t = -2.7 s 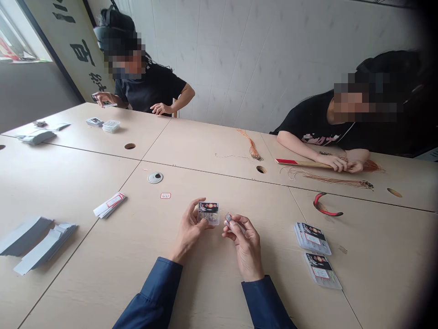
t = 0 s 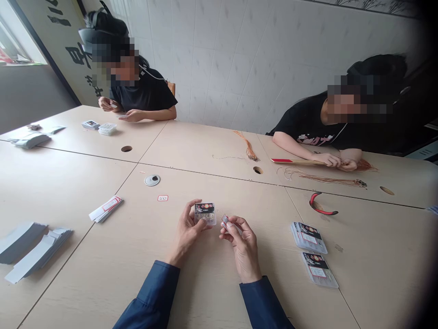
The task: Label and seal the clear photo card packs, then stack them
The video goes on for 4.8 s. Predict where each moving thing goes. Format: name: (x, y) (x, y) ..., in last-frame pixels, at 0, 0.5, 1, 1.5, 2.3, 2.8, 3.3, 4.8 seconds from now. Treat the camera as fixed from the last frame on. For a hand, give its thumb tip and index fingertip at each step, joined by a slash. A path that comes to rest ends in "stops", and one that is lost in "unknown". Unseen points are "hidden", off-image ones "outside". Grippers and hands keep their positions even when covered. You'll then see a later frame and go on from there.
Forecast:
clear plastic pack with black printed card: (205, 214) (205, 214) (205, 215) (206, 213) (208, 218) (215, 223) (218, 224) (218, 226)
white label backing strip: (225, 220) (225, 220) (225, 220) (225, 221) (223, 222) (223, 234) stops
left hand: (209, 219)/(201, 201) (207, 221)/(201, 202) (207, 221)/(202, 201) (200, 212)/(200, 199) (198, 206)/(206, 203) (207, 217)/(213, 207) (209, 217)/(216, 208) (211, 226)/(218, 210)
right hand: (228, 223)/(228, 222) (228, 223)/(228, 221) (228, 223)/(228, 222) (228, 223)/(228, 222) (227, 223)/(226, 222) (218, 230)/(215, 227) (217, 232)/(215, 225) (218, 230)/(219, 223)

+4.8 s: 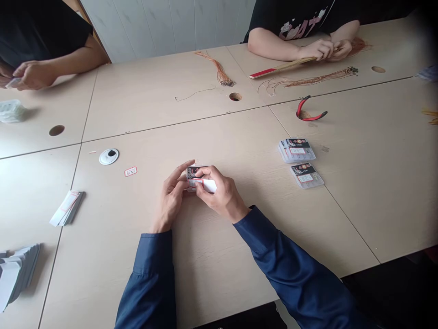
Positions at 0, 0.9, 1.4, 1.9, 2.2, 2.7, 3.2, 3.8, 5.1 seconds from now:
right hand: (197, 183)/(196, 175) (197, 183)/(196, 176) (197, 183)/(195, 176) (197, 183)/(196, 176) (198, 183)/(195, 176) (197, 183)/(195, 176) (197, 183)/(196, 176) (198, 182)/(196, 175) (209, 172)/(198, 174)

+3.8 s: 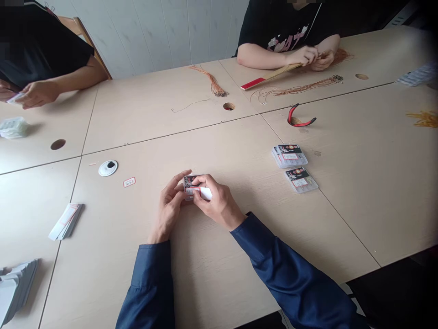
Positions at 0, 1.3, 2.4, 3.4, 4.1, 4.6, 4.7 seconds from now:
clear plastic pack with black printed card: (194, 187) (192, 186) (187, 184) (185, 185) (186, 187) stops
white label backing strip: (203, 193) hidden (184, 195) (218, 158) (215, 162) stops
right hand: (195, 191)/(193, 184) (204, 181)/(195, 183) (195, 187)/(194, 188) (212, 176)/(213, 174) (192, 195)/(195, 195) stops

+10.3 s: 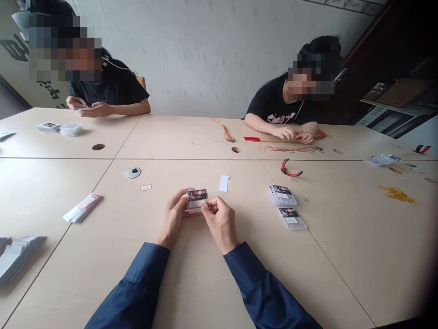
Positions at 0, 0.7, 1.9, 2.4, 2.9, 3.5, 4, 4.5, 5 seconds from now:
left hand: (190, 193)/(195, 190) (192, 195)/(194, 188) (191, 195)/(195, 189) (191, 195)/(195, 189) (192, 195)/(195, 190) (193, 201)/(194, 189) (195, 201)/(195, 188) (196, 200)/(195, 189) (191, 195)/(194, 188)
right hand: (203, 201)/(207, 210) (203, 201)/(205, 200) (206, 199)/(205, 203) stops

